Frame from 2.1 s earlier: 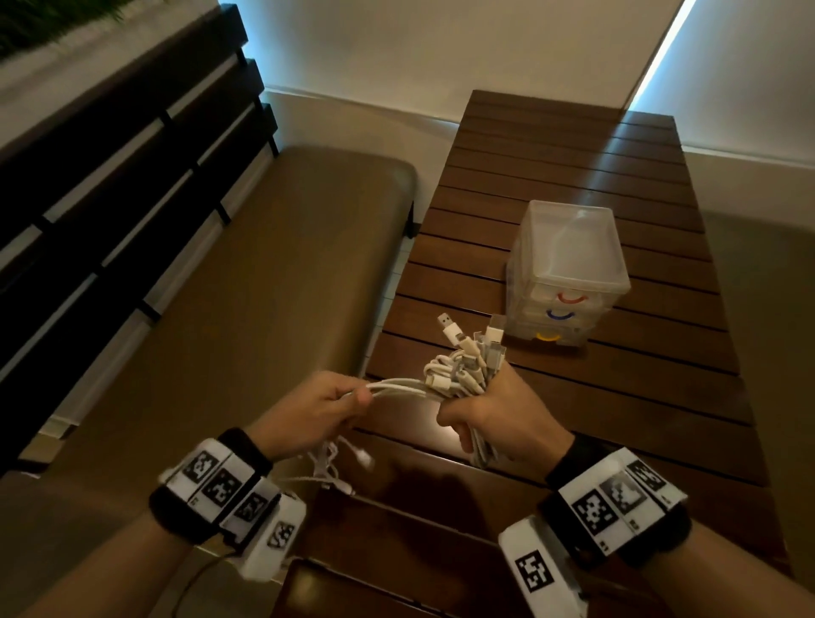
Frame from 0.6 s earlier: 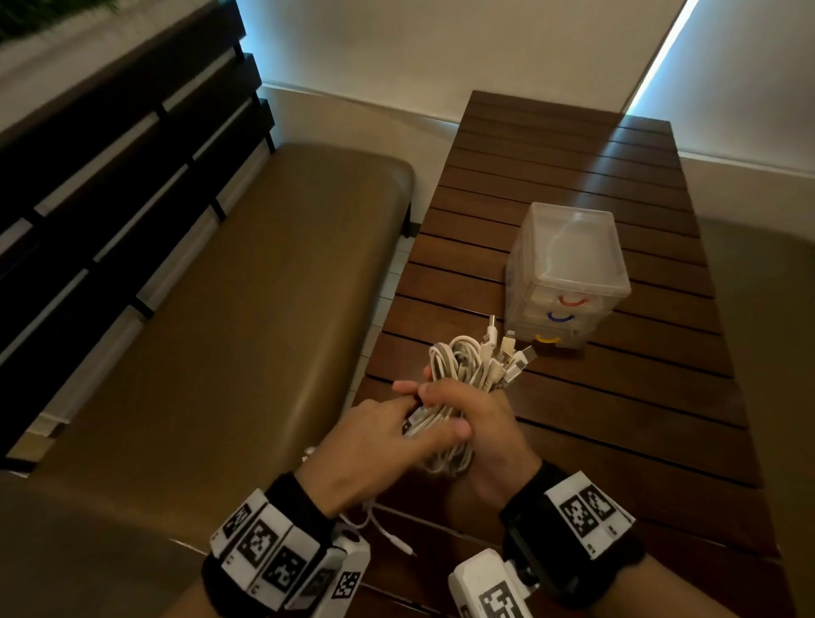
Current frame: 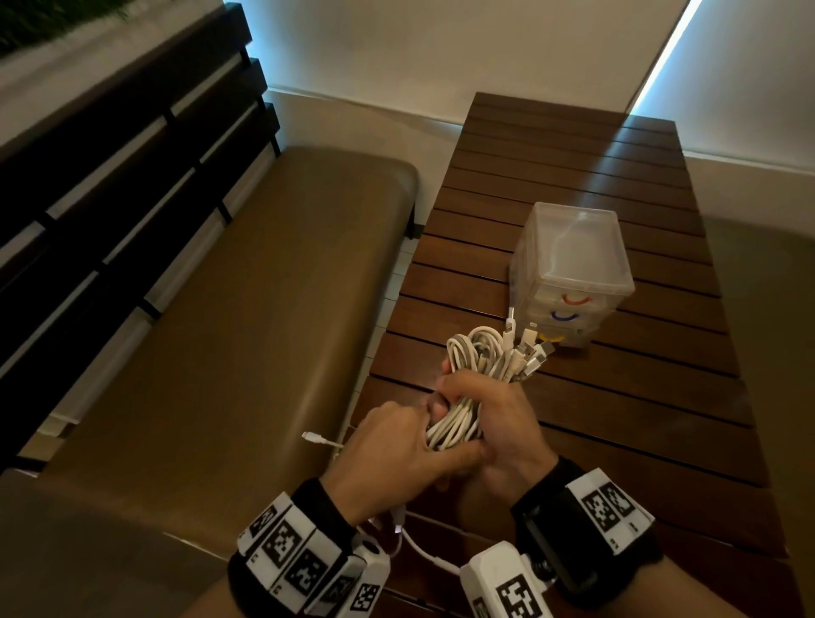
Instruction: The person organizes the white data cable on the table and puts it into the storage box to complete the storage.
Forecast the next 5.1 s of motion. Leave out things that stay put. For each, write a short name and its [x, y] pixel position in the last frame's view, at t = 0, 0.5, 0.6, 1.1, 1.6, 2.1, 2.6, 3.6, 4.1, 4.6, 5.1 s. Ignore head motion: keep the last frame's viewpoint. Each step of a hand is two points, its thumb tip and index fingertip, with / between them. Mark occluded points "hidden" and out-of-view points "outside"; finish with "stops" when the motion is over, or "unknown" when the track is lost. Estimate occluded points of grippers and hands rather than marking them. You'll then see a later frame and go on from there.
bundle of white data cables: [472, 384] [487, 367] [493, 364] [493, 383] [482, 381] [525, 403] [512, 465] [498, 481] [487, 446] [463, 394] [471, 388]
left hand: [490, 447]/[447, 460] [501, 423]/[474, 438] [504, 420]/[481, 432] [419, 473]/[415, 473] [387, 459]/[358, 465] [434, 476]/[404, 473] [491, 512]/[485, 483] [491, 483]/[410, 448] [457, 447]/[439, 428] [515, 473]/[493, 442] [493, 474]/[506, 440]
right hand: [433, 384]/[441, 373] [446, 358]/[439, 355] [451, 352]/[453, 364] [452, 389]/[450, 367] [439, 393]/[449, 383] [480, 413]/[501, 402] [460, 448]/[462, 443] [454, 496]/[458, 490] [451, 476]/[444, 453] [436, 424]/[443, 407] [438, 408]/[439, 364]

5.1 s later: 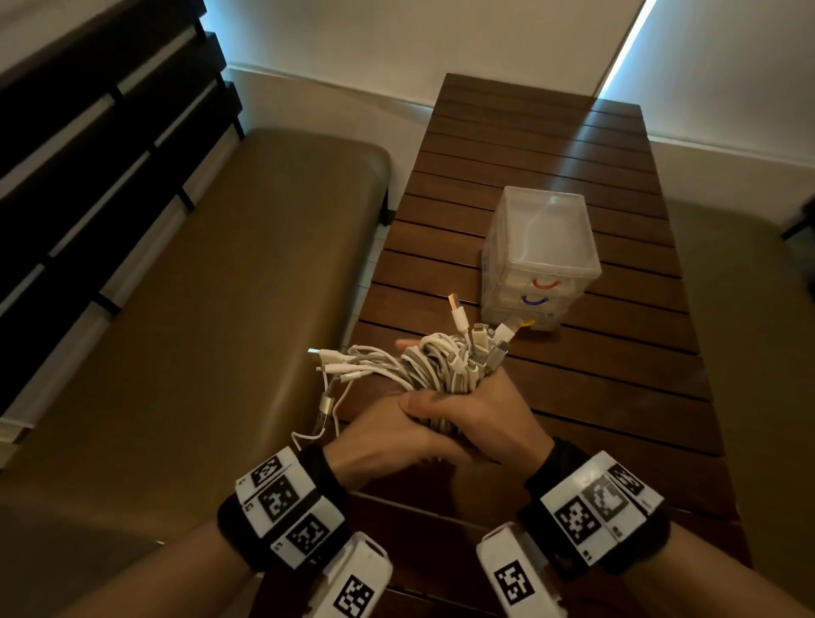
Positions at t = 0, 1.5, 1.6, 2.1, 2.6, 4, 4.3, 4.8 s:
bundle of white data cables: [441, 376] [427, 378] [450, 376] [459, 369] [438, 362] [420, 364] [430, 363] [435, 372]
left hand: [464, 461]/[476, 427] [439, 462]/[442, 403] [410, 479]/[406, 422] [416, 412]/[406, 414] [370, 313]/[361, 363] [393, 301]/[366, 305] [401, 304]/[384, 287] [496, 343]/[463, 329]
right hand: [408, 397]/[408, 353] [392, 401]/[386, 384] [412, 393]/[407, 389] [433, 417]/[433, 394] [400, 384]/[402, 385] [384, 372]/[381, 347] [394, 370]/[391, 362] [407, 357]/[391, 345]

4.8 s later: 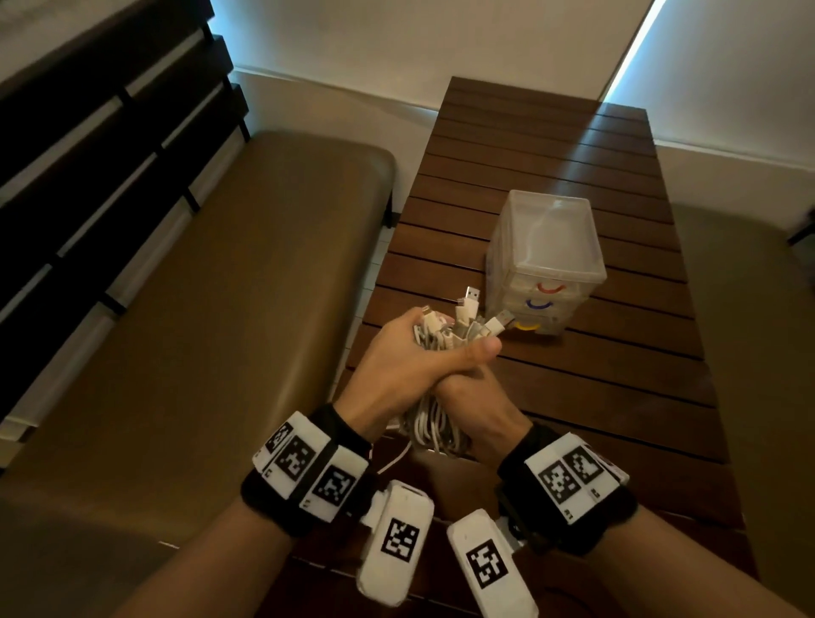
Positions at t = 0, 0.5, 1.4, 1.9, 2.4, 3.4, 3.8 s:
bundle of white data cables: [439, 376] [458, 393] [408, 356] [424, 314] [406, 343] [445, 396] [454, 402]
left hand: [502, 348]/[468, 333] [504, 380]/[480, 360] [390, 433]/[403, 367] [297, 453]/[262, 485] [353, 453]/[366, 373] [421, 397]/[399, 372] [434, 402]/[406, 333]
right hand: [412, 361]/[396, 349] [424, 394]/[409, 369] [361, 377]/[355, 352] [353, 349]/[331, 305] [356, 360]/[336, 323] [415, 418]/[384, 407] [419, 413]/[387, 397]

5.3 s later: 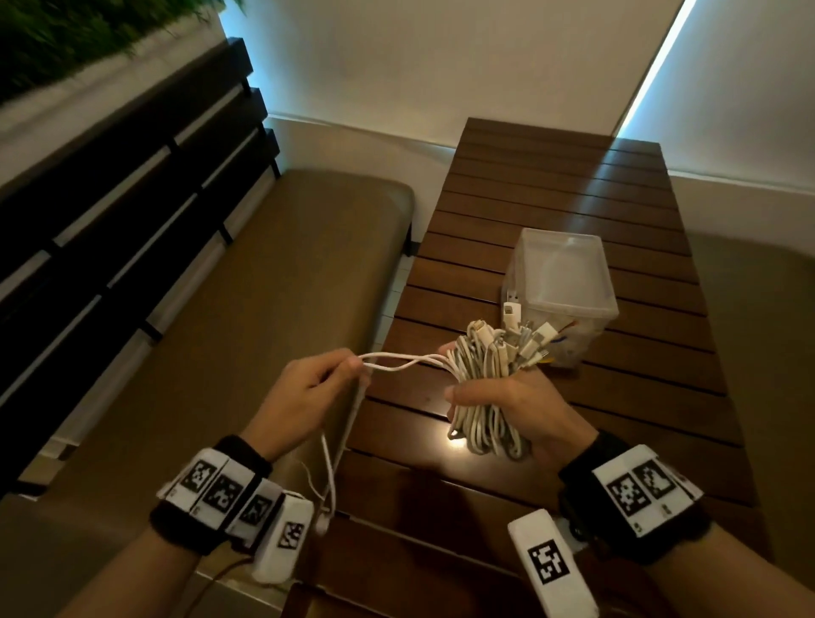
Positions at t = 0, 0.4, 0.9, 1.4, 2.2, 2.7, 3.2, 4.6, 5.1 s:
bundle of white data cables: [489, 382] [476, 395] [456, 397] [445, 398] [477, 377] [474, 387] [451, 408] [442, 434] [447, 443]
left hand: [361, 360]/[372, 382] [408, 374]/[406, 334] [402, 344]/[418, 339] [412, 343]/[428, 322] [394, 437]/[400, 466] [341, 411]/[327, 437] [429, 389]/[424, 410] [419, 383]/[407, 421] [402, 408]/[417, 404]
right hand: [447, 391]/[440, 361] [443, 401]/[437, 383] [422, 408]/[417, 391] [408, 401]/[407, 369] [435, 391]/[429, 372] [439, 398]/[442, 395] [402, 416]/[404, 384] [404, 439]/[399, 428] [414, 447]/[400, 439]

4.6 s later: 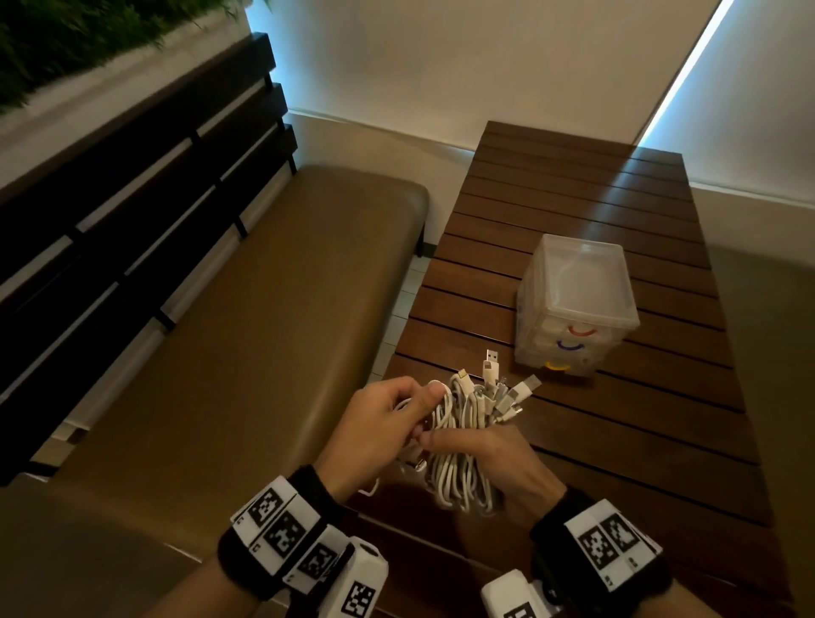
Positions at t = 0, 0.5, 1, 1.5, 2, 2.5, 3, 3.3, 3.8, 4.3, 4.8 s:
bundle of white data cables: [463, 437] [467, 446] [450, 442] [461, 441] [454, 442] [456, 441] [497, 409] [492, 424] [461, 447] [469, 453] [487, 433]
left hand: [443, 385]/[429, 422] [423, 410]/[438, 406] [428, 394]/[417, 399] [429, 399]/[451, 429] [420, 403]/[456, 413] [430, 410]/[422, 383] [394, 457]/[405, 514] [350, 433]/[344, 457] [434, 407]/[429, 416] [447, 386]/[440, 403] [416, 399]/[428, 415]
right hand: [424, 440]/[419, 429] [435, 449]/[418, 440] [414, 439]/[394, 423] [433, 449]/[428, 437] [422, 446]/[420, 428] [423, 447]/[418, 415] [463, 416]/[459, 409] [456, 436]/[469, 429] [416, 458]/[416, 424] [439, 472]/[439, 448] [451, 434]/[455, 417]

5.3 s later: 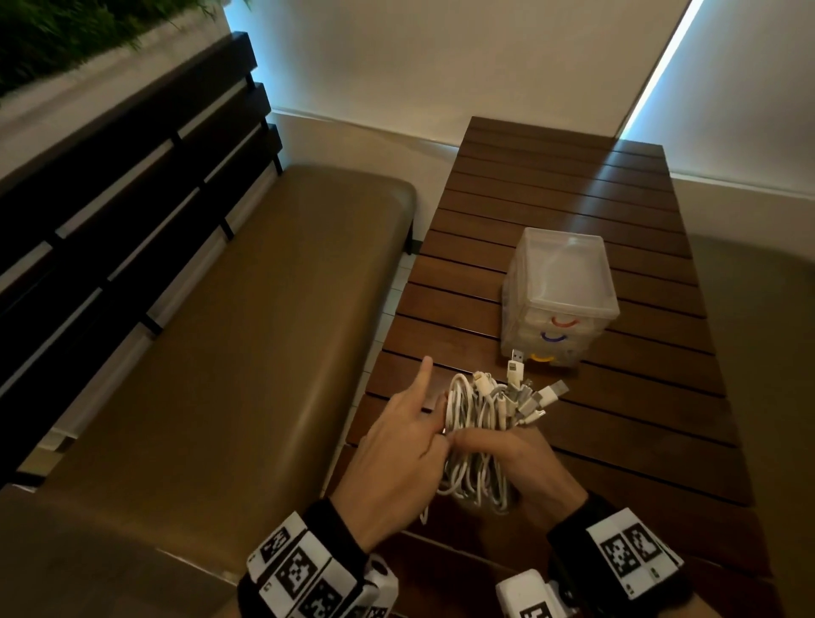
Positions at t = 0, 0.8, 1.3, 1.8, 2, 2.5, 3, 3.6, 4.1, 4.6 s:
bundle of white data cables: [478, 436] [510, 435] [486, 428] [504, 445] [515, 440] [587, 386] [649, 421] [625, 433] [614, 434] [612, 438]
left hand: [452, 418]/[472, 396] [378, 440]/[390, 431] [446, 403]/[460, 370] [488, 431]/[496, 383] [502, 436]/[478, 368] [625, 423]/[586, 379] [671, 474]/[684, 445] [644, 482]/[649, 465] [635, 477]/[641, 464] [639, 476]/[637, 451]
right hand: [451, 441]/[446, 428] [477, 441]/[471, 439] [459, 420]/[454, 404] [469, 440]/[460, 425] [480, 446]/[475, 421] [547, 387]/[545, 382] [620, 402]/[597, 383] [601, 415]/[570, 403] [585, 417]/[563, 409] [590, 421]/[574, 419]

